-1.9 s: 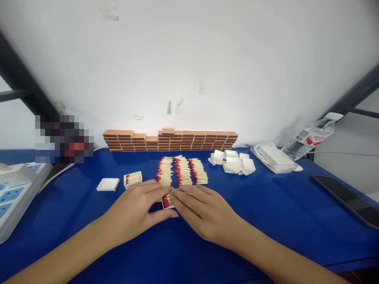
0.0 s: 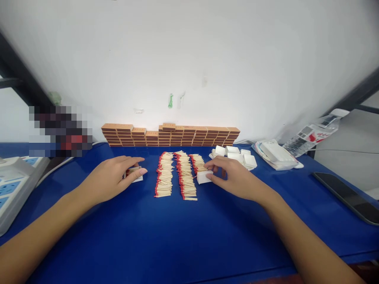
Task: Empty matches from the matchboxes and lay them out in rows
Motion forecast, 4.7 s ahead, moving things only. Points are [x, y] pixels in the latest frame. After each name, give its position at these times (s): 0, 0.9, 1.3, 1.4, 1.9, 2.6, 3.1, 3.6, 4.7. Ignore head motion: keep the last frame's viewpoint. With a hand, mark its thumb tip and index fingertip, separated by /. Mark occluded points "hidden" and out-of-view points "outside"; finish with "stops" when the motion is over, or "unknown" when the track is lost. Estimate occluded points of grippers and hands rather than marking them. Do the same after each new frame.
white matchbox tray: [204, 177] [206, 176] [220, 165] [219, 167] stops
white matchbox tray: [135, 171] [135, 171] [135, 171] [135, 171] [135, 171] [135, 171] [135, 171] [133, 174] [154, 185]
left hand: [146, 170]/[144, 161] [146, 173]/[144, 161] [146, 173]/[144, 162] [146, 173]/[144, 162] [148, 178]/[144, 164] [146, 185]/[146, 164] [147, 185]/[147, 164] [141, 180]/[141, 172] [170, 201]/[168, 166]
right hand: [209, 174]/[205, 171] [209, 181]/[204, 173] [220, 165]/[219, 160] [220, 164]/[217, 161] [211, 174]/[211, 176] [208, 172]/[206, 174] [197, 173]/[192, 174] [202, 168]/[197, 169] [174, 195]/[159, 184]

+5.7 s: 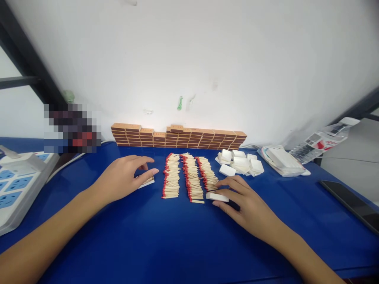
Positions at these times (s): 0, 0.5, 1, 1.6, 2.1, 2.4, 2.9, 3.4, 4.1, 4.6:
white matchbox tray: [217, 196] [214, 188] [213, 188] [218, 185] [229, 177] [244, 206] [230, 210] [223, 211] [217, 219] [213, 225]
left hand: [158, 171]/[154, 163] [159, 176]/[158, 174] [153, 176]/[149, 171] [152, 175]/[149, 171] [151, 175]/[149, 171] [151, 175]/[148, 170] [150, 176]/[149, 172] stops
right hand: [216, 201]/[212, 197] [216, 183]/[214, 178] [216, 194]/[211, 184] [221, 191]/[219, 182] [231, 182]/[230, 174] [244, 205]/[239, 207] [234, 210]/[224, 209] [224, 214]/[218, 208] [217, 224]/[213, 217] [216, 233]/[211, 221]

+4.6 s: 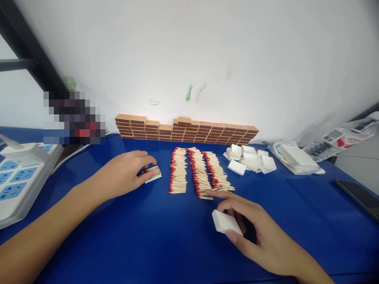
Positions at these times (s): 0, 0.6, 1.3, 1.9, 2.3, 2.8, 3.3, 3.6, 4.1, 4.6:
white matchbox tray: [226, 222] [228, 219] [243, 200] [262, 168] [256, 182] [256, 182] [256, 182] [256, 182] [256, 182] hidden
right hand: [227, 229]/[221, 217] [227, 226]/[221, 213] [241, 205]/[241, 191] [263, 171]/[264, 168] [229, 196]/[221, 195] [214, 194]/[207, 194] [213, 189]/[209, 191] [221, 192]/[216, 193] [219, 190]/[218, 195] [229, 185]/[227, 187]

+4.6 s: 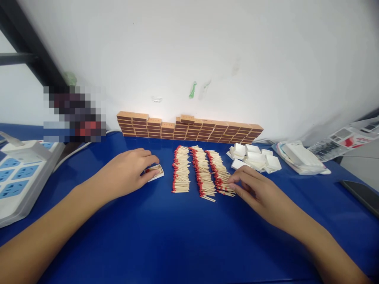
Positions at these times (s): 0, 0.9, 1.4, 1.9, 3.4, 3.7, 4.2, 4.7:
left hand: [160, 169]/[159, 167] [153, 172]/[150, 159] [153, 171]/[150, 159] [154, 170]/[150, 160] [153, 171]/[151, 161] [153, 171]/[150, 161] [153, 171]/[150, 163] [153, 179]/[151, 160]
right hand: [233, 185]/[231, 187] [219, 169]/[220, 174] [215, 173]/[216, 178] [212, 170]/[220, 177] [209, 170]/[214, 175] [208, 169]/[213, 174] [210, 172]/[214, 177] [208, 167]/[213, 173]

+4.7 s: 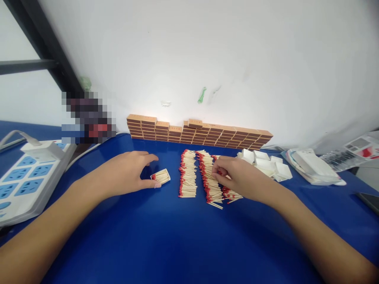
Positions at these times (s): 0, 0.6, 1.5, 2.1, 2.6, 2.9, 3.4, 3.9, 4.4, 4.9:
white matchbox tray: [160, 177] [163, 172] [168, 153] [168, 153] [168, 147] [187, 155] [235, 159] [277, 185] [287, 185] [310, 187]
white matchbox tray: [144, 173] [144, 173] [144, 173] [144, 173] [144, 173] [144, 173] [144, 173] [132, 172] [159, 180] [204, 195]
small bunch of red-tipped matches: [160, 176] [163, 170] hidden hidden [164, 155] stops
left hand: [161, 182]/[158, 162] [170, 176]/[166, 172] [171, 153]/[170, 154] [172, 159]/[170, 149] [172, 152]/[167, 149] [187, 158]/[181, 155] [199, 173]/[207, 156] [138, 177]/[138, 160] [165, 176]/[165, 183] [202, 198]/[201, 178]
right hand: [216, 173]/[221, 179] [223, 168]/[222, 174] [234, 163]/[232, 169] [234, 163]/[232, 169] [235, 163]/[234, 169] [231, 164]/[229, 168] [234, 170]/[232, 174] [269, 189]/[284, 191] [246, 164]/[241, 161] [211, 208]/[203, 201]

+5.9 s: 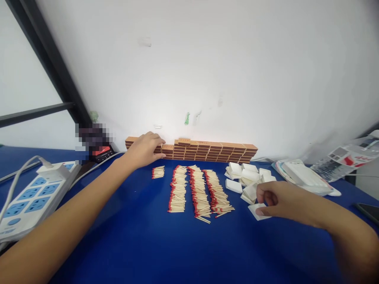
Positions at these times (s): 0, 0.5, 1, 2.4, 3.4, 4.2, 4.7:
white matchbox tray: [251, 192] [250, 186] [247, 184] [249, 185] [250, 186] stops
small stack of brown matchboxes: [168, 151] [169, 152] [169, 152] [168, 154] [169, 156] [144, 152] [126, 184]
left hand: [164, 156]/[165, 146] [166, 155]/[170, 148] [168, 158]/[168, 150] [167, 160]/[166, 154] [168, 164]/[166, 158] [143, 163]/[136, 152] [128, 195]/[130, 188]
right hand: [257, 209]/[263, 207] [248, 194]/[254, 199] [246, 191]/[248, 195] [247, 192]/[251, 197] [248, 192]/[251, 196] [248, 193]/[250, 195] [247, 178]/[249, 183]

